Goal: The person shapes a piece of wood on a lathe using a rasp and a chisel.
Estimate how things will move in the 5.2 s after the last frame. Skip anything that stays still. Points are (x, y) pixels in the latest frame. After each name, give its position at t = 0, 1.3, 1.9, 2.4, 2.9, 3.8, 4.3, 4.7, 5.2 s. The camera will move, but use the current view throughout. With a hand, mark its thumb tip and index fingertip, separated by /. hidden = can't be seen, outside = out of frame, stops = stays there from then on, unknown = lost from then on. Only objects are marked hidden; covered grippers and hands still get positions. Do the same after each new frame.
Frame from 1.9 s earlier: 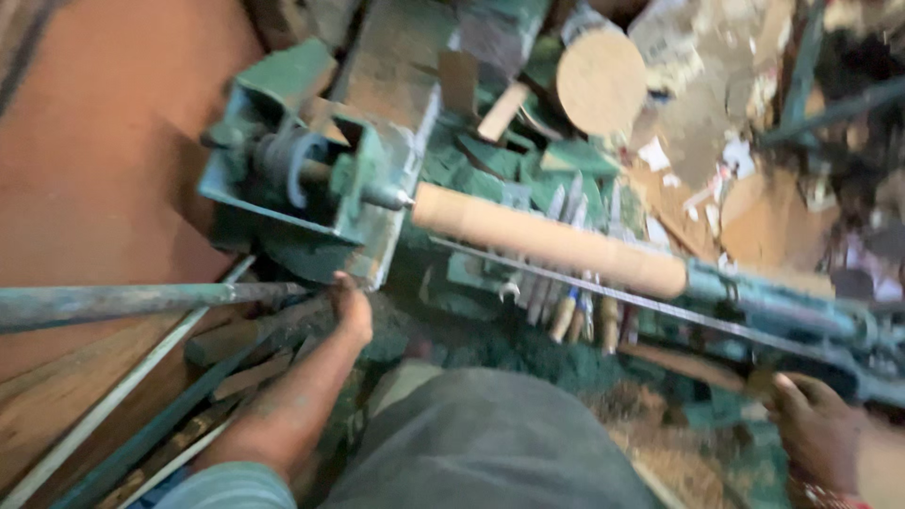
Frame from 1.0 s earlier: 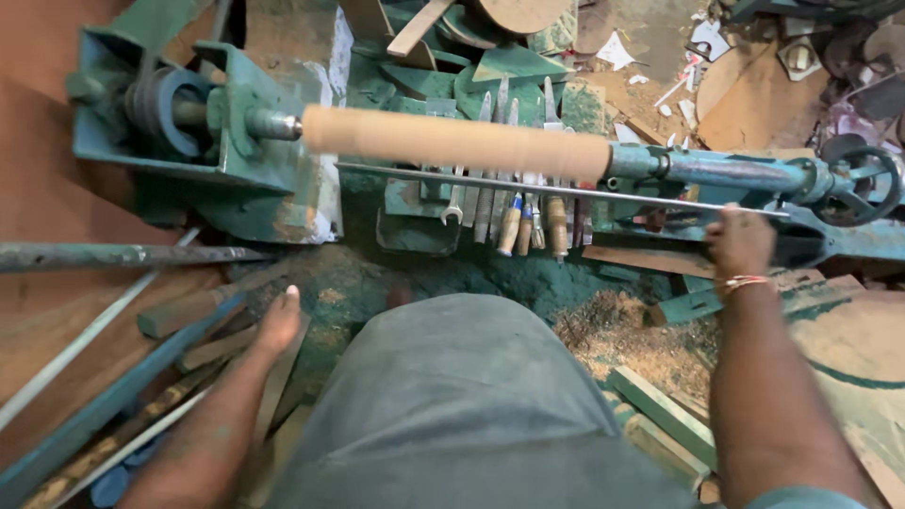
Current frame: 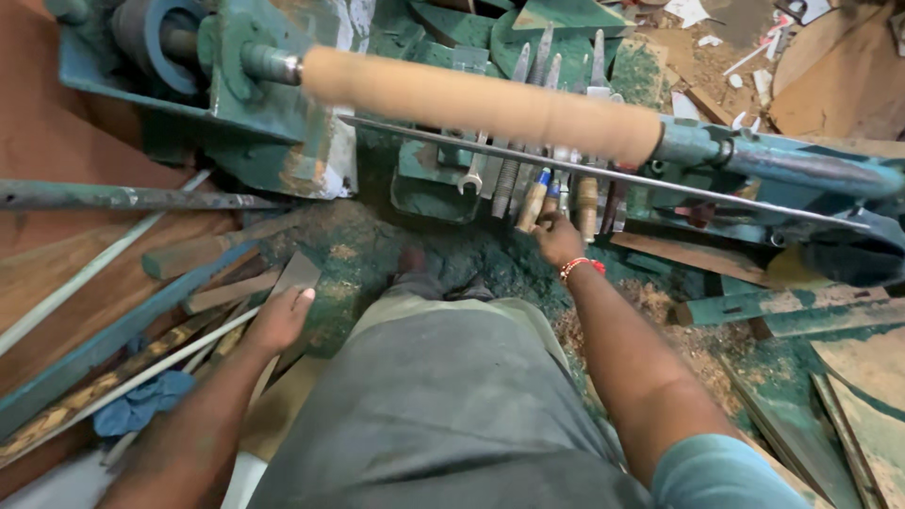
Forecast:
long metal rasp with chisel tip: (516, 144) (517, 137) (521, 130) (526, 137) (531, 271) (397, 264) (394, 244) (393, 239) (391, 236)
left hand: (309, 292)/(308, 291) (268, 319)/(267, 325) (263, 317)/(261, 316) (262, 295)/(260, 287) (394, 250)/(396, 248) (385, 183)/(416, 186) (398, 152)/(412, 141) (395, 149)/(409, 140) (392, 147)/(404, 132)
right hand: (533, 227)/(544, 217) (487, 212)/(513, 183) (506, 200)/(520, 193) (494, 207)/(509, 204) (543, 354)/(543, 358) (403, 326)/(400, 331) (392, 301)/(392, 314) (396, 295)/(395, 309) (393, 291)/(392, 307)

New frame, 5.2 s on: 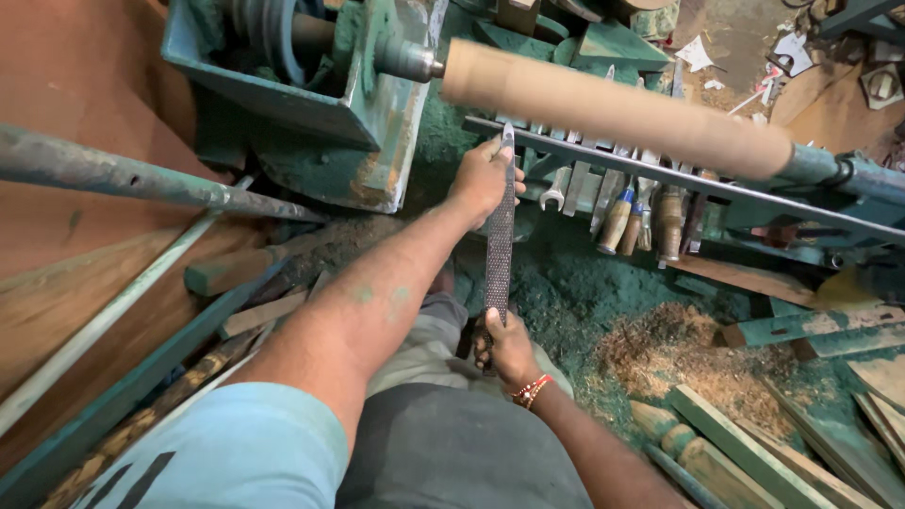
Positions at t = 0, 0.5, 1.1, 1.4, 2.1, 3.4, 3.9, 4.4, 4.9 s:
left hand: (509, 149)/(514, 137) (509, 151)/(513, 140) (518, 151)/(525, 149) stops
right hand: (489, 307)/(483, 326) (475, 307)/(468, 329) (493, 316)/(490, 332) (491, 314)/(486, 335) (476, 313)/(471, 332) (493, 318)/(489, 334) (502, 316)/(497, 337) (485, 312)/(480, 337) (472, 315)/(467, 336)

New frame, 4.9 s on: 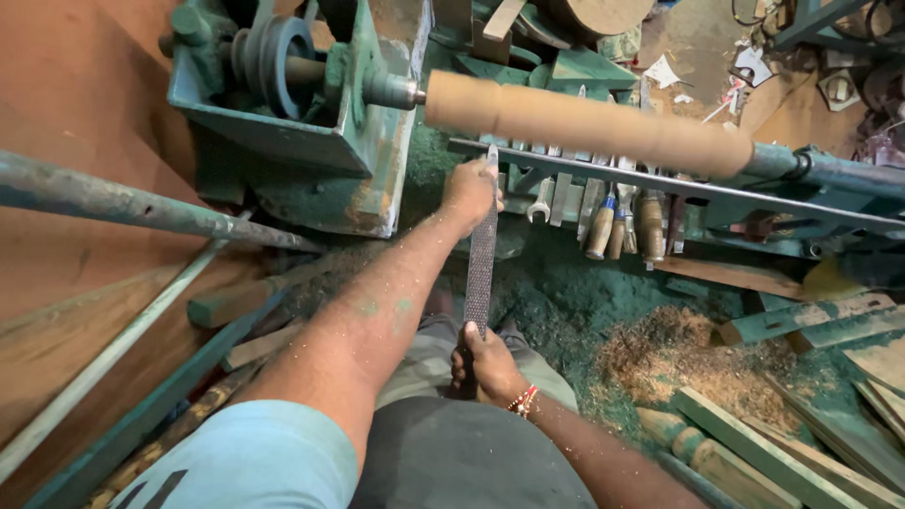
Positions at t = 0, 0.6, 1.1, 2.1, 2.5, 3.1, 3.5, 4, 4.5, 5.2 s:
long metal rasp with chisel tip: (481, 266) (485, 262) (493, 259) (484, 263) (479, 259) (483, 257) (484, 258) (483, 257) (483, 261) (581, 311)
left hand: (492, 170)/(499, 162) (495, 167)/(504, 159) (498, 159)/(504, 159) (494, 161)/(500, 164) (491, 160)/(492, 151) (490, 159)/(498, 158) (492, 160)/(497, 168) (490, 158)/(493, 155) (490, 160)/(497, 168) (598, 210)/(605, 227)
right hand: (468, 321)/(465, 342) (474, 317)/(473, 339) (487, 316)/(485, 335) (471, 318)/(471, 336) (465, 313)/(464, 334) (474, 314)/(471, 331) (476, 315)/(474, 336) (474, 313)/(475, 330) (477, 320)/(474, 338) (576, 377)/(560, 391)

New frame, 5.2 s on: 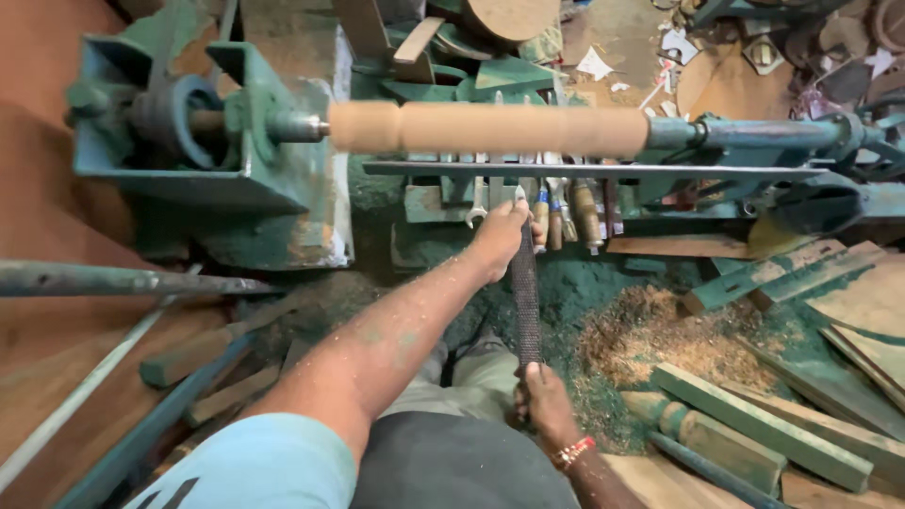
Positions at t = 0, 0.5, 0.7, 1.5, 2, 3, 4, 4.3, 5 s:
long metal rasp with chisel tip: (525, 300) (537, 284) (539, 281) (539, 272) (538, 271) (534, 272) (533, 272) (536, 272) (548, 273)
left hand: (523, 200)/(533, 215) (541, 190)/(548, 190) (543, 187)/(549, 182) (538, 179)/(546, 181) stops
right hand: (532, 364)/(520, 381) (540, 337)/(526, 356) (544, 337)/(532, 356) (544, 329)/(536, 350) (543, 325)/(537, 346) (534, 325)/(528, 345) (533, 323)/(527, 345) (537, 323)/(531, 345) (559, 323)/(556, 348)

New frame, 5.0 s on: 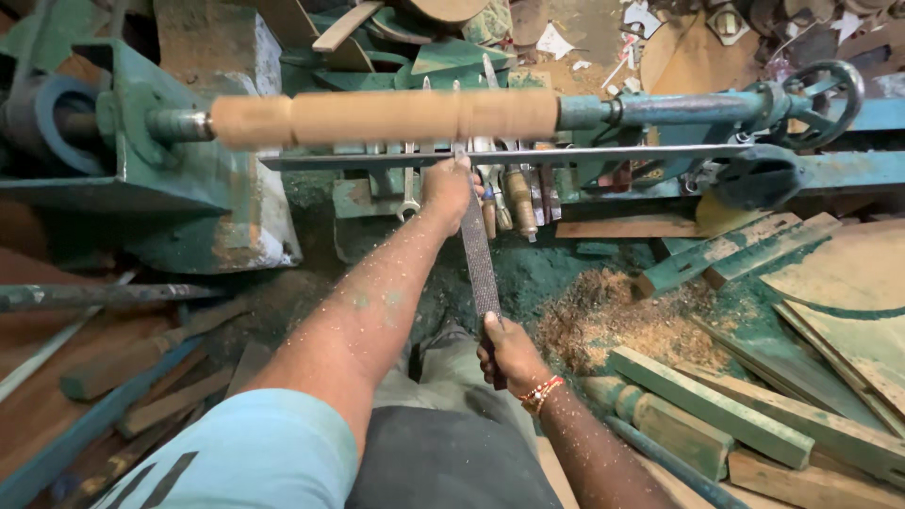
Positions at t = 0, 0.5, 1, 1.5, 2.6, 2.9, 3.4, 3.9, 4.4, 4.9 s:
long metal rasp with chisel tip: (478, 262) (473, 262) (476, 260) (464, 271) (444, 264) (443, 265) (439, 258) stops
right hand: (489, 314)/(487, 339) (479, 315)/(475, 338) (484, 312)/(482, 336) (466, 325)/(461, 348) (438, 317)/(431, 336) (436, 319)/(426, 340) (429, 311)/(417, 334) (422, 309)/(410, 330) (433, 313)/(424, 338) (425, 310)/(415, 331)

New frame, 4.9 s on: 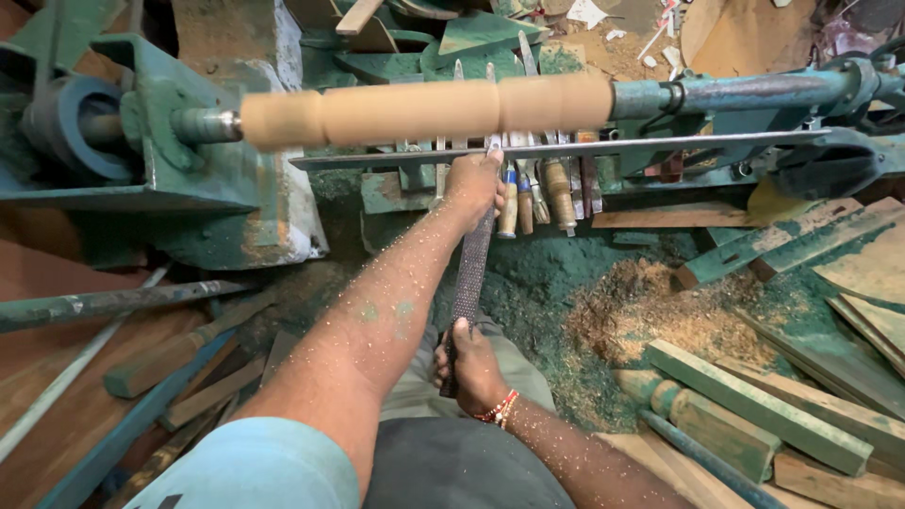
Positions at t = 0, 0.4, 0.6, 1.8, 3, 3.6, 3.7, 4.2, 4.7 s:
long metal rasp with chisel tip: (472, 262) (476, 265) (477, 266) (529, 271) (564, 256) (559, 255) (560, 259) (556, 257) (549, 257)
left hand: (498, 152)/(505, 175) (501, 156)/(507, 171) (502, 156)/(508, 172) (504, 165)/(521, 174) (568, 153)/(576, 159) (566, 154)/(573, 161) (563, 157)/(570, 164) stops
right hand: (460, 317)/(448, 339) (467, 320)/(451, 346) (468, 321)/(451, 343) (549, 334)/(550, 347) (572, 311)/(560, 336) (564, 313)/(553, 334) (566, 314)/(557, 337) (564, 313)/(554, 338) (551, 313)/(537, 332)

